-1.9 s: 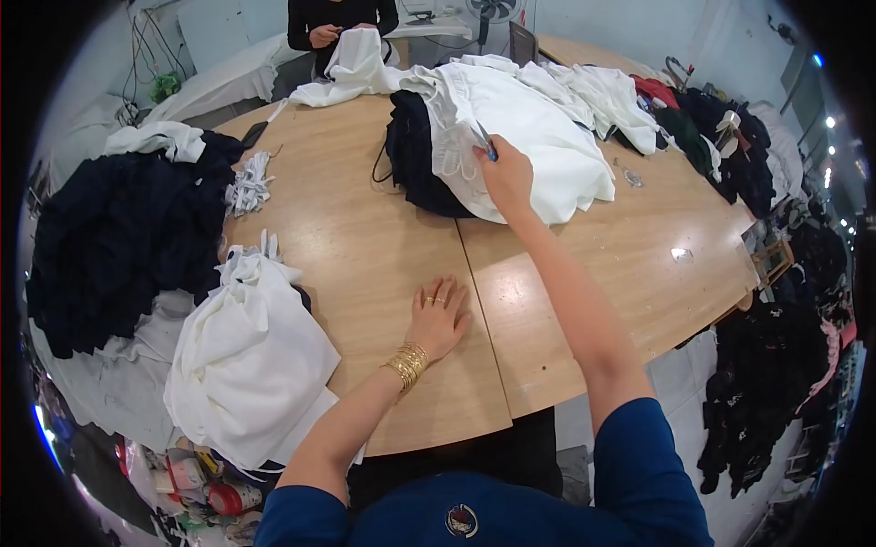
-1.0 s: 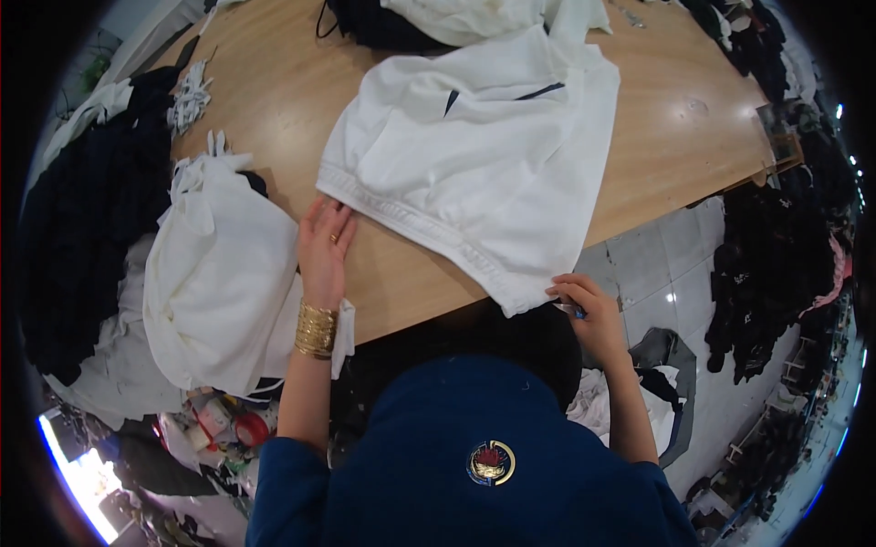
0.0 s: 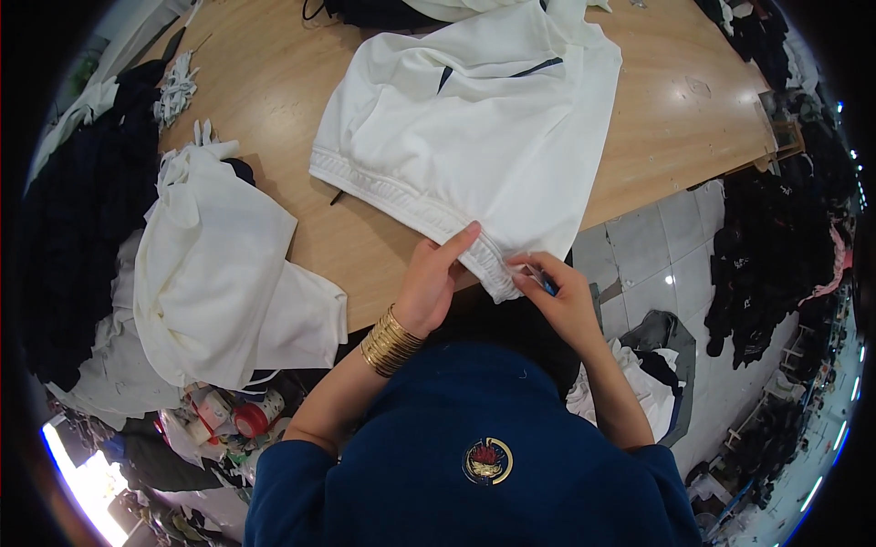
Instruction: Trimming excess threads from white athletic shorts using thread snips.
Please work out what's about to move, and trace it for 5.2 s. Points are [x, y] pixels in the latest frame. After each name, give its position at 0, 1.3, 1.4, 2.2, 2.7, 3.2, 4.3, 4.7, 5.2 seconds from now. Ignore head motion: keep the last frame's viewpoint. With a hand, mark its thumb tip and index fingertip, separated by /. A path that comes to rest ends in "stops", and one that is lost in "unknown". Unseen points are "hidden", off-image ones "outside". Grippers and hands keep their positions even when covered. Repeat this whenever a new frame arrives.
white athletic shorts with navy trim: [476, 139] [485, 143] [485, 143] [478, 152] [516, 155] [526, 159] [530, 141] stops
blue-handled thread snips: [541, 279] [534, 249] [534, 248] [509, 306] [670, 195] [698, 202] [579, 244] [559, 309] [568, 238]
left hand: [472, 226]/[479, 217] [486, 244]/[495, 228] [486, 244]/[495, 229] [380, 236]/[402, 201] [429, 162]/[429, 167] [424, 131]/[427, 154] [544, 218]/[556, 193] [539, 227]/[554, 205] [542, 235]/[551, 212]
right hand: [519, 280]/[516, 265] [521, 258]/[542, 239] [521, 257]/[542, 239] [496, 305]/[511, 265] [639, 193]/[631, 203] [671, 192]/[660, 198] [568, 239]/[580, 222] [542, 307]/[543, 292] [562, 241]/[567, 219]

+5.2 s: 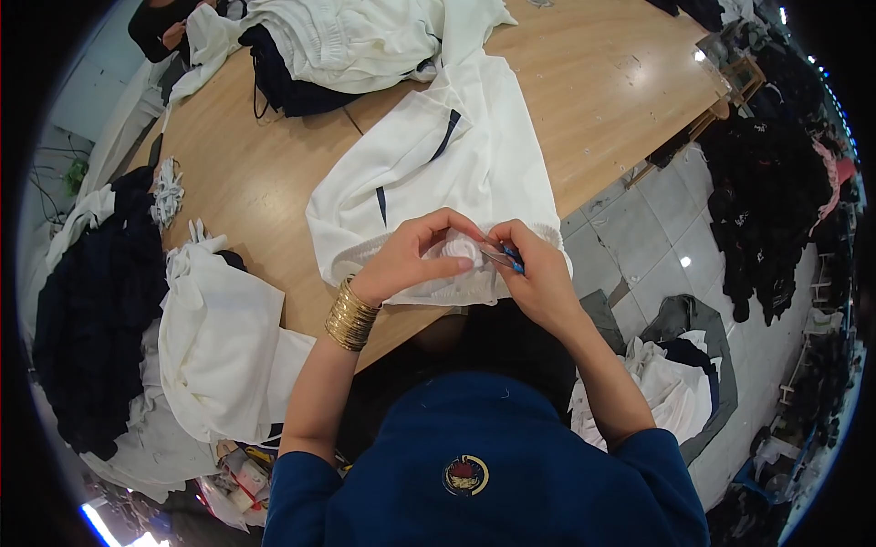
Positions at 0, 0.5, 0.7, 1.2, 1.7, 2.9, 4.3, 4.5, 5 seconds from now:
white athletic shorts with navy trim: [441, 178] [437, 179] [430, 182] [433, 190] [434, 190] [425, 191] [424, 192] [428, 198] [447, 197]
blue-handled thread snips: [505, 256] [490, 263] [518, 251] [546, 301] [518, 265] [481, 260] [517, 244] [569, 248] [445, 190]
left hand: [470, 260]/[478, 237] [466, 270]/[461, 250] [451, 276]/[441, 265] [483, 330]/[486, 318] [460, 272]/[471, 261] [454, 262]/[453, 258] [411, 303]/[410, 300] [344, 303]/[341, 295] [372, 198]/[376, 191]
right hand: [501, 259]/[498, 238] [489, 270]/[488, 248] [491, 265]/[503, 245] [512, 307]/[526, 282] [498, 278]/[505, 276] [483, 271]/[495, 254] [507, 258]/[518, 242] [547, 253]/[554, 245] [422, 224]/[426, 205]

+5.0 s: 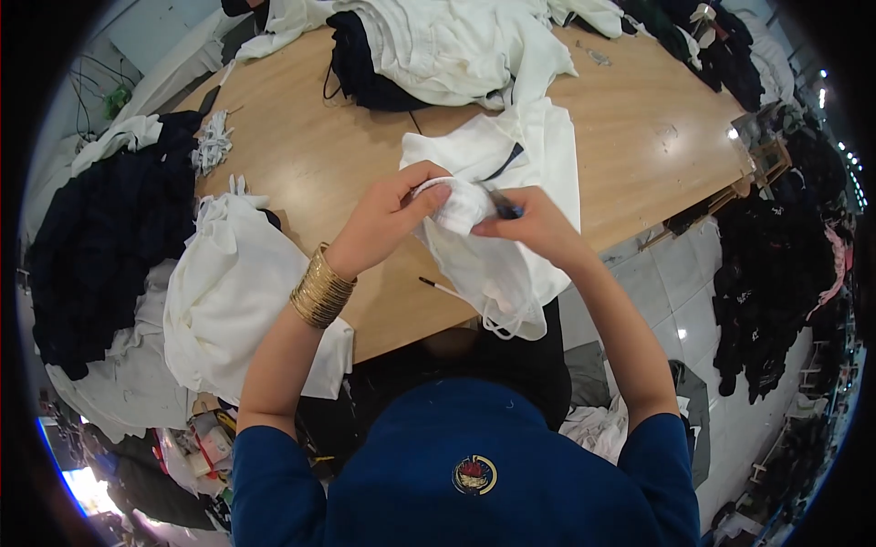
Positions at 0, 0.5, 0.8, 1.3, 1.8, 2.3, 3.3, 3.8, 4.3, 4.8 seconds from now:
white athletic shorts with navy trim: [495, 212] [514, 223] [521, 235] [504, 241] [524, 237] [507, 253] [492, 249] [487, 243] stops
blue-handled thread snips: [501, 204] [682, 184] [697, 226] [606, 227] [685, 189] [689, 217] [577, 296] [561, 291] [552, 296] [551, 295]
left hand: [436, 195]/[437, 191] [387, 202]/[397, 208] [392, 204]/[405, 212] [474, 228]/[475, 227] [403, 241]/[426, 217] [357, 246]/[385, 232] [504, 272]/[506, 275] [514, 305]/[508, 285] stops
right hand: [476, 228]/[479, 213] [646, 183]/[646, 181] [660, 227]/[663, 229] [574, 237]/[571, 219] [648, 199]/[655, 204] [646, 227]/[652, 234] [550, 295]/[560, 276] [548, 308]/[566, 278] stops

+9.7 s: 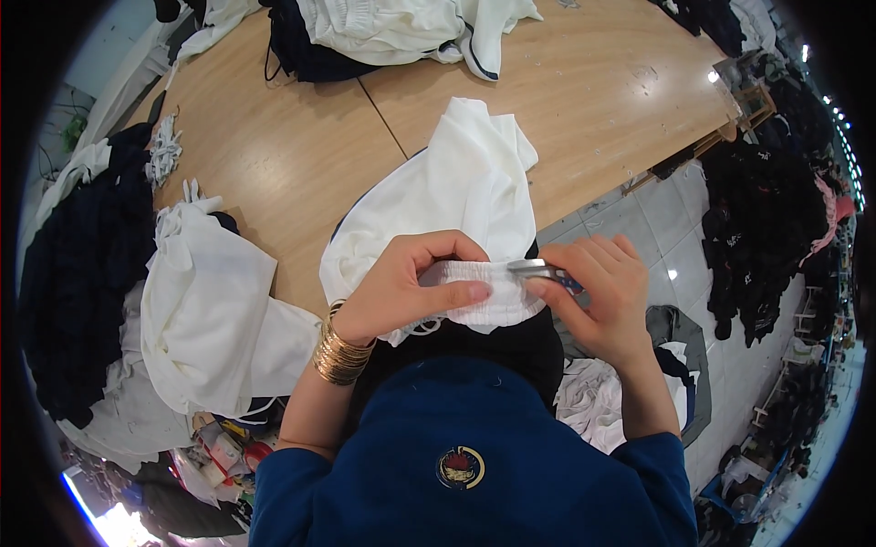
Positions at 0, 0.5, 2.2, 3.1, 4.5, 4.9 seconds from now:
blue-handled thread snips: [541, 271] [537, 283] [530, 285] [547, 281] [532, 285] [539, 280]
left hand: [487, 290]/[484, 275] [486, 293]/[483, 275] [484, 290]/[484, 275] [477, 286]/[477, 267] [476, 292]/[466, 248] [480, 294]/[469, 246]

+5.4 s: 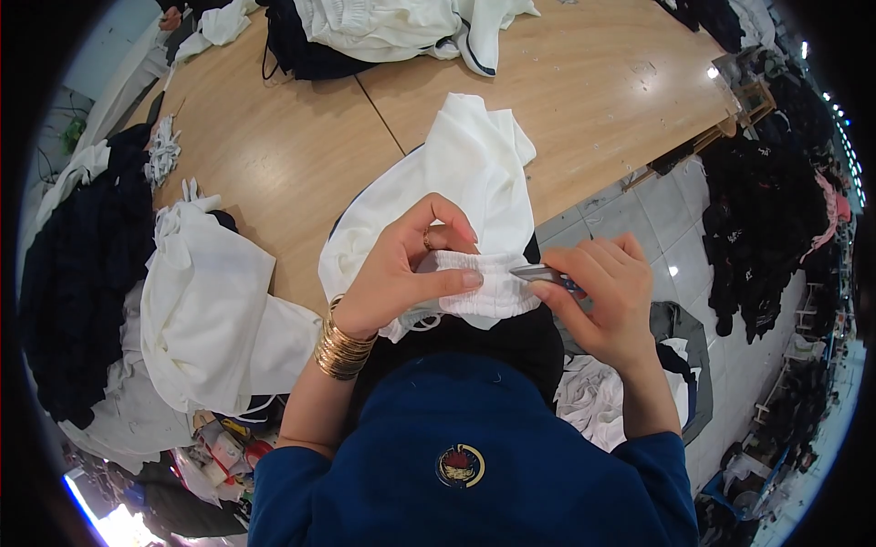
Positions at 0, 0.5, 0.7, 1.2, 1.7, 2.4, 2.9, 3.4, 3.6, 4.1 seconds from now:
blue-handled thread snips: [542, 275] [528, 288] [537, 286] [551, 289] [544, 290] [533, 298] stops
left hand: [477, 284]/[464, 237] [477, 278]/[466, 234] [475, 277]/[462, 233] [481, 272]/[471, 226] [484, 290]/[477, 231] stops
right hand: [537, 286]/[554, 266] [531, 296]/[545, 279] [535, 299]/[550, 272] [503, 299]/[523, 270] [519, 320]/[536, 278] [523, 312]/[549, 286] [526, 309]/[554, 287] [529, 311]/[552, 287] [527, 311]/[550, 287] [523, 304]/[547, 287]

